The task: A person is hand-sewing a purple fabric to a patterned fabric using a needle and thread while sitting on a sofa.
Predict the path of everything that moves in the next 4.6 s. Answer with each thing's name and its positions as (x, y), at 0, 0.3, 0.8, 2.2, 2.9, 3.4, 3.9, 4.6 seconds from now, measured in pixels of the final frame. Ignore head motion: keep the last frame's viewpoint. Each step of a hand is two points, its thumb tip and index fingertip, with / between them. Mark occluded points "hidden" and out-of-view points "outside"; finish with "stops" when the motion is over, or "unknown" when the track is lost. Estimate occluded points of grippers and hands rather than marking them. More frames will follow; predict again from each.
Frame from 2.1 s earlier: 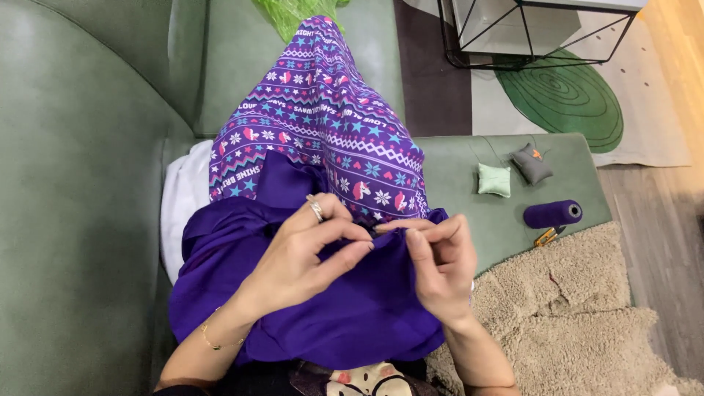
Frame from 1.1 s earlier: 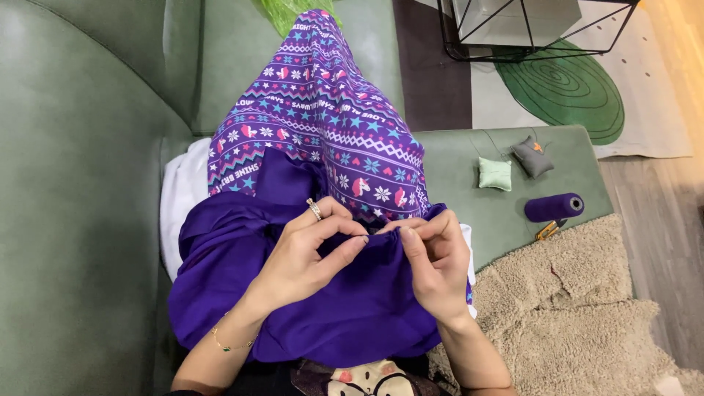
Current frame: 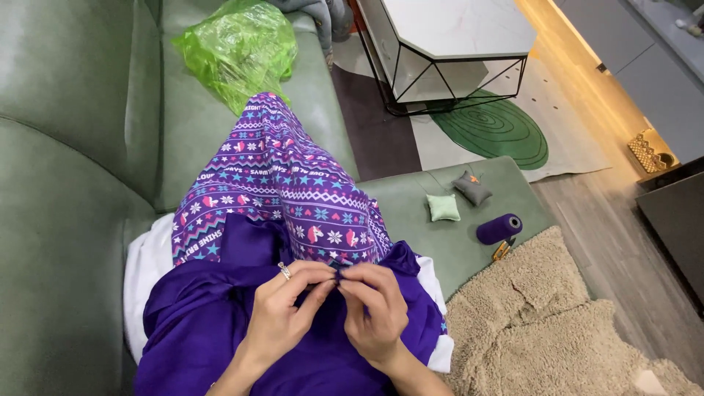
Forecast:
plain purple fabric: (303, 346) (301, 354) (290, 333) (287, 323) (281, 325) (289, 321) (288, 318) (285, 313)
sewing needle with thread: (338, 278) hidden hidden (346, 235) (343, 241) (337, 237) (330, 235) (322, 240)
left hand: (329, 282)/(332, 278) (346, 313)/(342, 281) (311, 272)/(313, 261) (269, 241)/(286, 230) (272, 236)/(286, 237) (309, 236)/(307, 232) (301, 238)/(294, 241) (306, 229)/(303, 232)
right hand: (348, 289)/(347, 286) (373, 282)/(373, 288) unknown

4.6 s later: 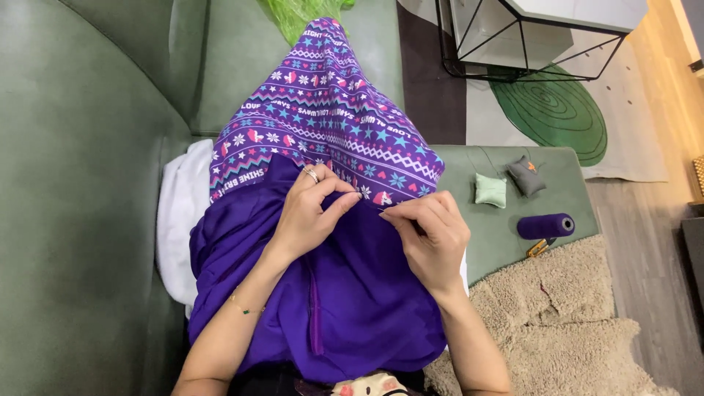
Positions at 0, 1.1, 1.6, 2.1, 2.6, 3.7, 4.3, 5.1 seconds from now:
plain purple fabric: (321, 282) (351, 314) (327, 311) (324, 309) (339, 293) (324, 292) (329, 290) (331, 286)
sewing needle with thread: (378, 212) (396, 250) (401, 251) (385, 257) hidden hidden hidden hidden
left hand: (357, 193)/(352, 195) (387, 255)/(386, 248) (379, 252)/(383, 252) (358, 246)/(368, 236) (244, 274)/(255, 244) (344, 219)/(363, 190) (365, 193)/(374, 181) (369, 199)/(382, 187)
right hand: (385, 205)/(383, 210) (402, 251)/(415, 265) (419, 255)/(435, 264) (407, 257)/(419, 260) (510, 284)/(523, 288) (444, 205)/(453, 213) (451, 205)/(461, 213) (447, 204)/(458, 210)

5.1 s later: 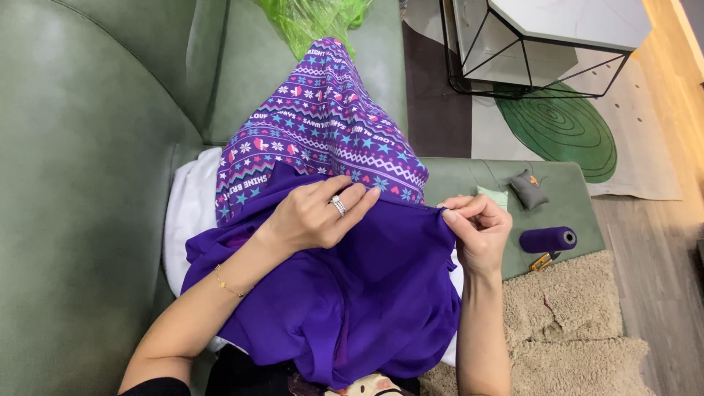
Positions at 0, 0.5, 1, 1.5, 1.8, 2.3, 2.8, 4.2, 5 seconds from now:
plain purple fabric: (328, 286) (327, 285) (326, 288) (329, 292) (329, 303) (330, 295) (330, 297) (329, 298) (329, 286)
sewing needle with thread: hidden (436, 202) (427, 206) (434, 211) (404, 231) (398, 236) (398, 233) hidden hidden
left hand: (363, 203)/(376, 192) (366, 195)/(376, 191) (376, 197)/(370, 194) (390, 208)/(384, 205) (399, 246)/(396, 246) (390, 237)/(388, 233) (389, 242)/(390, 242) (358, 234)/(367, 220) (377, 203)/(378, 200)
right hand: (443, 212)/(455, 219) (443, 205)/(454, 213) (444, 207)/(455, 215) (435, 215)/(445, 224) (407, 224)/(418, 237) (420, 238)/(435, 247) (406, 235)/(414, 246) (416, 231)/(427, 239) (432, 203)/(445, 212)

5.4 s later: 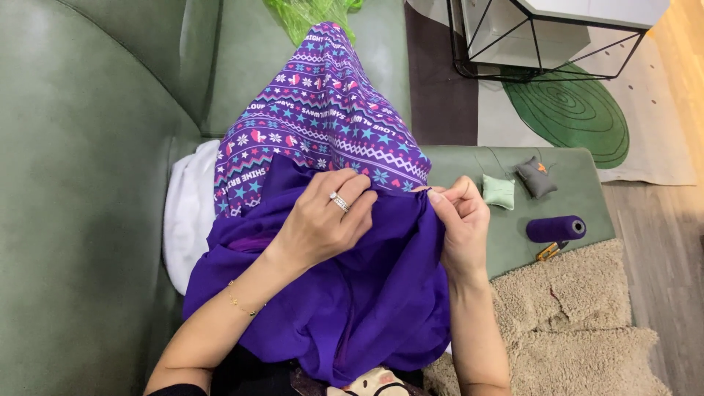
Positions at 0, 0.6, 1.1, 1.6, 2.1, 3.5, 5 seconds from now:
plain purple fabric: (326, 284) (325, 282) (324, 284) (324, 284) (323, 282) (325, 280) (324, 298)
sewing needle with thread: hidden hidden hidden hidden (411, 192) (409, 200) (383, 225)
left hand: (366, 197)/(370, 196) (372, 196)/(374, 192) (373, 192)/(381, 184) (375, 196)/(378, 192) (380, 186)/(372, 184) (385, 204)/(378, 199) (381, 239)/(382, 237)
right hand: (433, 193)/(445, 202) (431, 192)/(444, 203) (428, 195)/(441, 206) (429, 192)/(440, 204) (431, 193)/(445, 203) (425, 201)/(438, 211) (387, 246)/(386, 227)

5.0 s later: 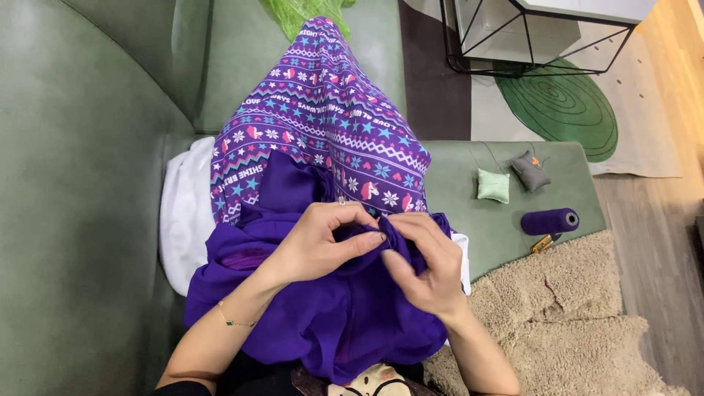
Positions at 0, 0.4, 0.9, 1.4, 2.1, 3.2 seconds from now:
plain purple fabric: (324, 297) (325, 297) (332, 283) (344, 287) (349, 301) (315, 270)
left hand: (381, 237)/(382, 235) (381, 238)/(382, 234) (341, 224)/(349, 216) (456, 276)/(430, 279) (452, 281)/(422, 285) (216, 244)/(228, 227)
right hand: (387, 244)/(386, 225) (431, 250)/(424, 257) (643, 232)/(636, 235) (562, 169)/(561, 169) (489, 296)/(503, 299) (418, 228)/(416, 212)

